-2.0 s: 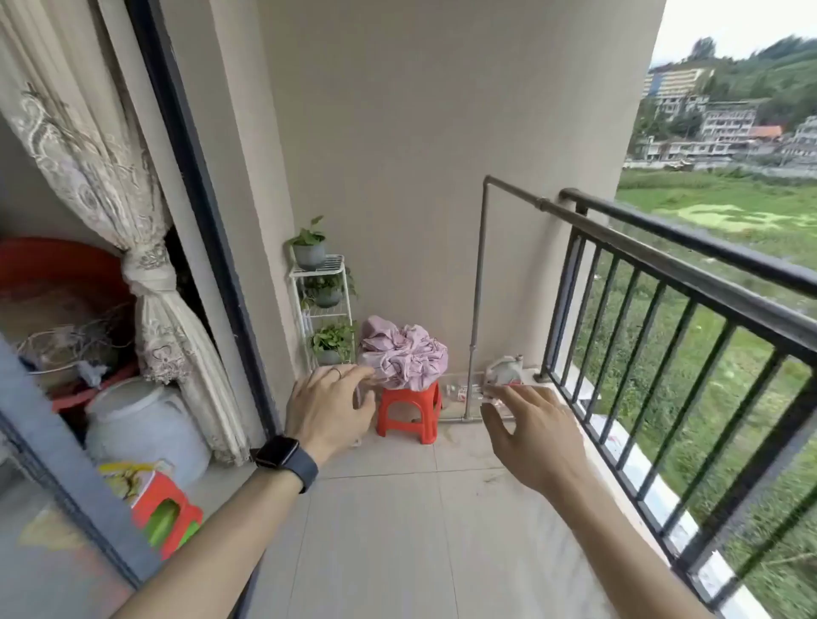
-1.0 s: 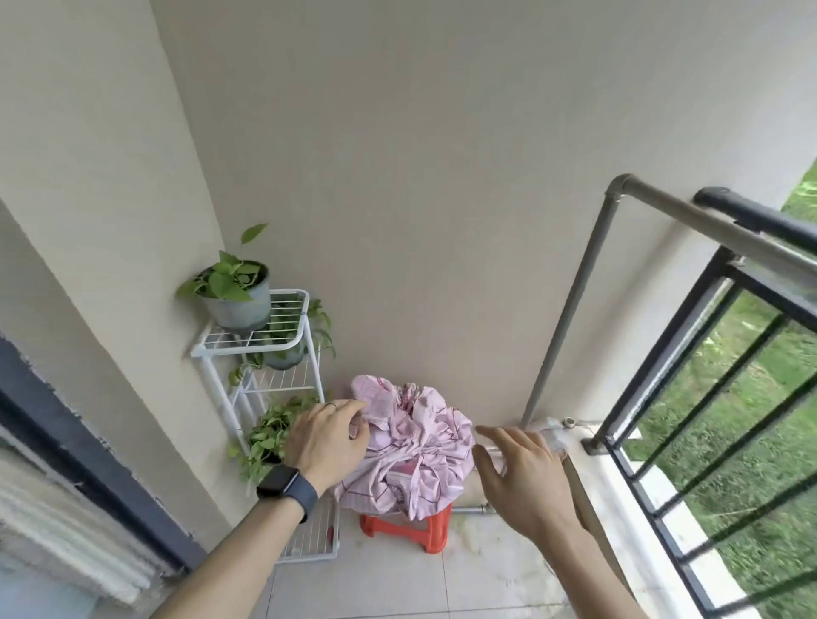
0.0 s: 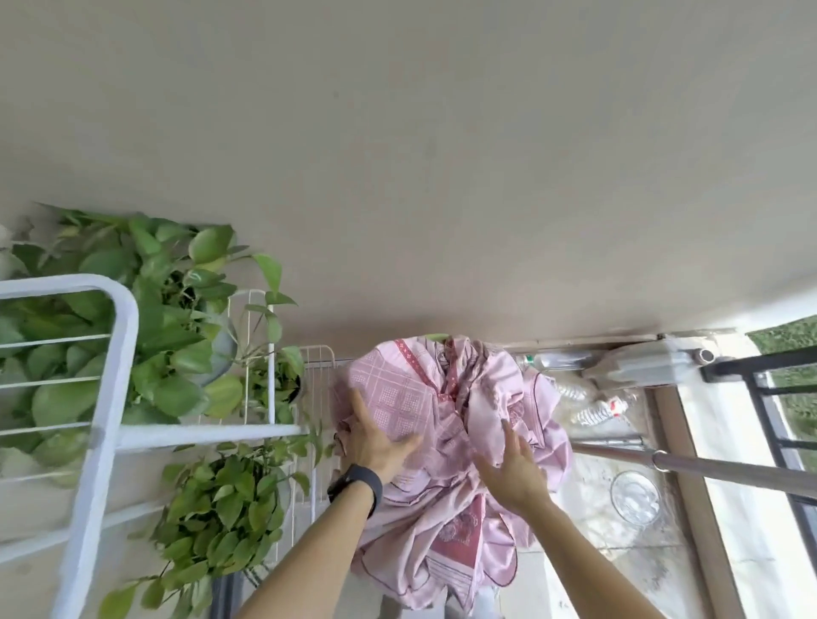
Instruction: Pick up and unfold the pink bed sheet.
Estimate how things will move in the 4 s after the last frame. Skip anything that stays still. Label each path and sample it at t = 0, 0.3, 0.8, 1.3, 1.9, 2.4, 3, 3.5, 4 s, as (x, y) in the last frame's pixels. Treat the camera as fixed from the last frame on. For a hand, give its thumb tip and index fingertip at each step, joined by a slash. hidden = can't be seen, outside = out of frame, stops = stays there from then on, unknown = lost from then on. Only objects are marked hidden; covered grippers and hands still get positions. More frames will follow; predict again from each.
pink floral bed sheet: (447, 462) (444, 464) (466, 501) outside (614, 603) outside hidden hidden hidden
left hand: (420, 432)/(351, 388) (387, 413)/(397, 397) (549, 302)/(530, 332) outside/(538, 546) outside/(802, 536) unknown
right hand: (472, 451)/(506, 418) (491, 435)/(512, 419) (509, 415)/(535, 391) outside unknown

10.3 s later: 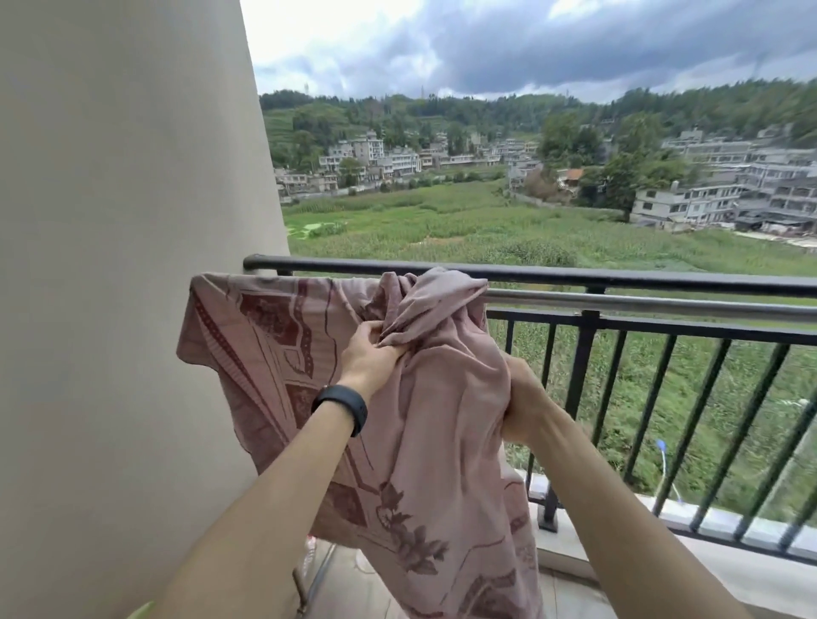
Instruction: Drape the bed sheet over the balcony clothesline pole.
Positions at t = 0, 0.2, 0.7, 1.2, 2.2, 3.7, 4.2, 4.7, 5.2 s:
pink floral bed sheet: (402, 421) (392, 415) (438, 398) (411, 398) (330, 367) (294, 357) (355, 365) (423, 373) (421, 339)
left hand: (405, 338)/(391, 326) (335, 334)/(345, 317) (473, 320)/(460, 304) (345, 363)/(333, 342) (241, 262)/(246, 269) (217, 304)/(200, 284) (479, 359)/(447, 340) (397, 292)/(402, 281) (303, 233)/(324, 211)
right hand: (469, 346)/(444, 353) (478, 321)/(460, 324) (559, 357)/(564, 352) (410, 323)/(417, 297) (334, 287)/(348, 277) (268, 291)/(277, 276) (508, 291)/(504, 275) (486, 282)/(472, 287) (477, 214)/(473, 213)

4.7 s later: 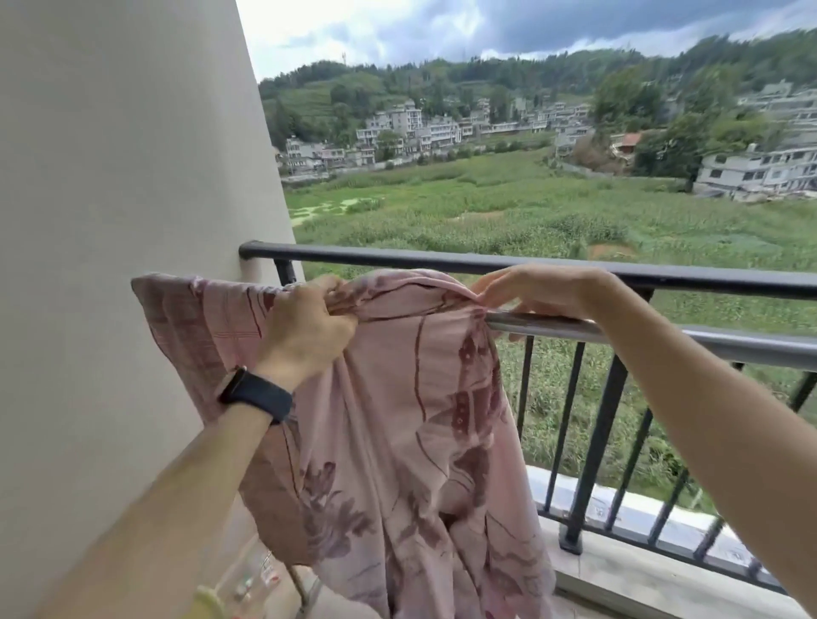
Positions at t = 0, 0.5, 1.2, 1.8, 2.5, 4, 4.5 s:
pink floral bed sheet: (377, 428) (382, 377) (327, 408) (294, 368) (223, 357) (245, 340) (235, 374)
left hand: (345, 315)/(355, 299) (210, 236)/(242, 203) (369, 319)/(313, 312) (148, 273)/(171, 263) (68, 227)/(74, 226) (140, 214)/(141, 245) (240, 302)/(200, 297)
right hand: (474, 300)/(456, 305) (471, 201)/(464, 200) (359, 285)/(345, 288) (328, 195)/(327, 199) (304, 180)/(305, 189) (245, 237)/(262, 235) (251, 257)/(264, 270)

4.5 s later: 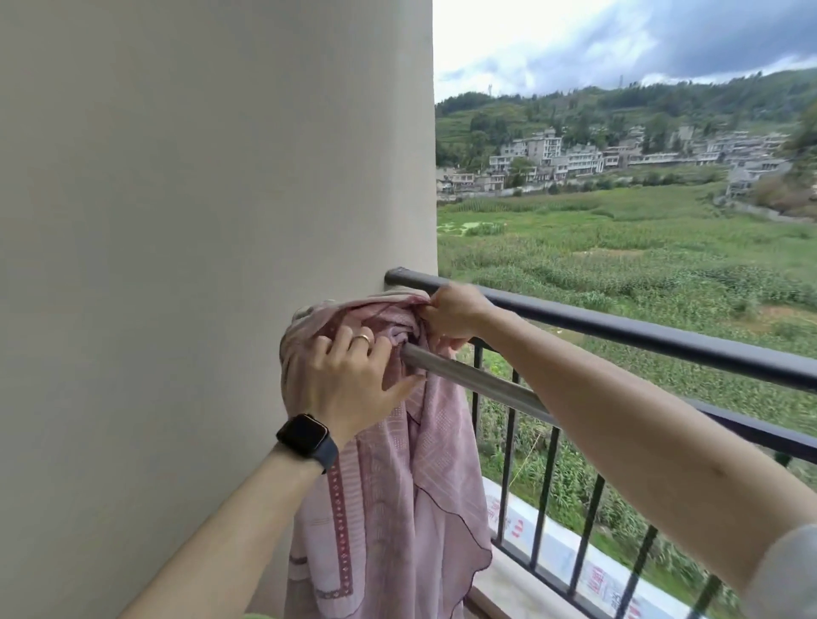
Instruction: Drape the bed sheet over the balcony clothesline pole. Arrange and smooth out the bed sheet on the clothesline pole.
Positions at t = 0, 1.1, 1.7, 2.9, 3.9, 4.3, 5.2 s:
pink floral bed sheet: (389, 459) (412, 439) (443, 471) outside outside outside (560, 588)
left hand: (412, 372)/(369, 357) (398, 318)/(361, 312) (406, 286)/(423, 298) outside outside outside (355, 384)/(319, 369)
right hand: (426, 311)/(436, 327) (441, 267)/(430, 273) (459, 383)/(463, 351) outside unknown

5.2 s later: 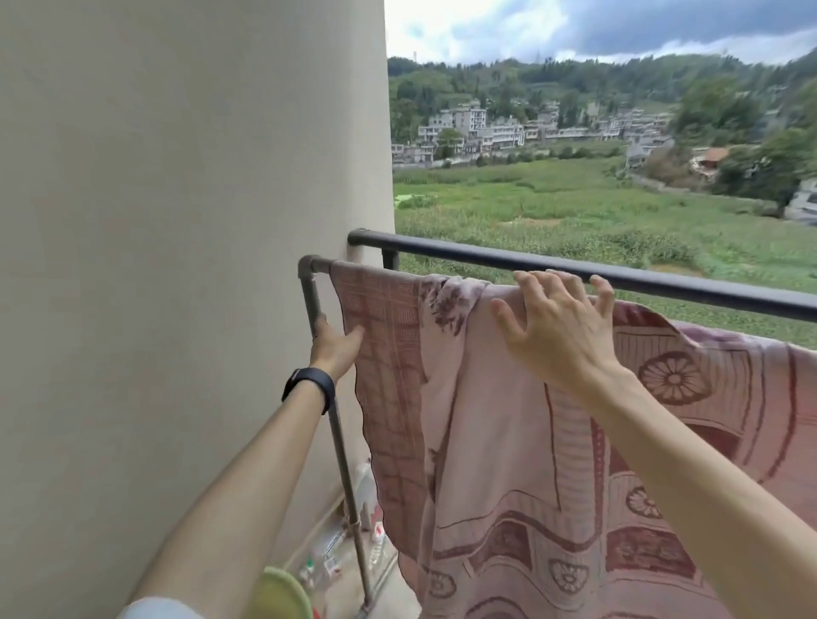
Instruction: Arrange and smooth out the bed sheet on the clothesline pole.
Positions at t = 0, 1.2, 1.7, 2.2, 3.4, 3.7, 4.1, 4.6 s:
pink floral bed sheet: (549, 447) (539, 455) (553, 436) (580, 450) (566, 459) (561, 460) (571, 462) (578, 463)
left hand: (362, 322)/(323, 313) (429, 283)/(421, 288) (471, 288)/(465, 295) (557, 290)/(540, 304) (535, 293)/(522, 301) (531, 298)/(520, 303) (529, 297)/(519, 303) (508, 298)/(501, 299)
right hand: (499, 303)/(519, 281) outside (743, 344)/(761, 378) (711, 334)/(709, 347) outside (692, 346)/(707, 349) (731, 317)/(737, 319) outside

